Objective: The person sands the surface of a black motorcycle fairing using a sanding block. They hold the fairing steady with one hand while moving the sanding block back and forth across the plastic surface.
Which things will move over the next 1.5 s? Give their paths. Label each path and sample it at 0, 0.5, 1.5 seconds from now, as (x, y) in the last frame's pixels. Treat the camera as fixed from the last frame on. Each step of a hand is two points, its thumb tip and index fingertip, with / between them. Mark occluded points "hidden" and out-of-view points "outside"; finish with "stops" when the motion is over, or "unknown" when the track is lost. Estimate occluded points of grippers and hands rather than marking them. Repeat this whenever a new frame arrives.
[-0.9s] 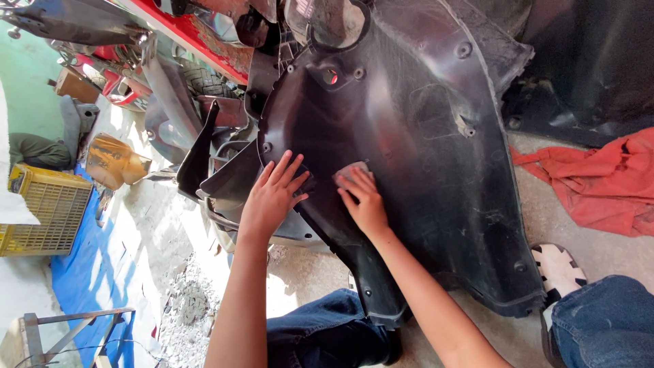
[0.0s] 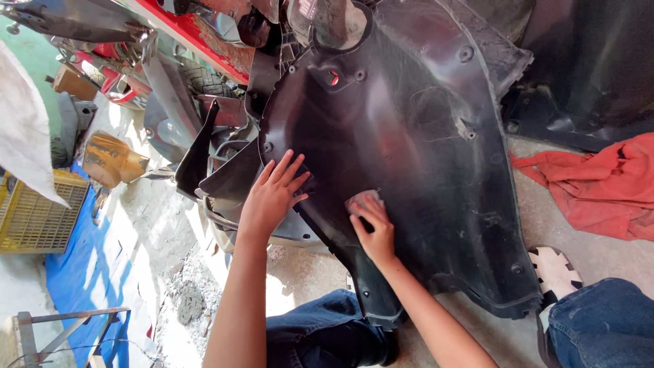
small reddish sanding block: (365, 203) (346, 221) (363, 222)
right hand: (351, 217)/(352, 205) (337, 236)/(336, 224) (355, 237)/(354, 226)

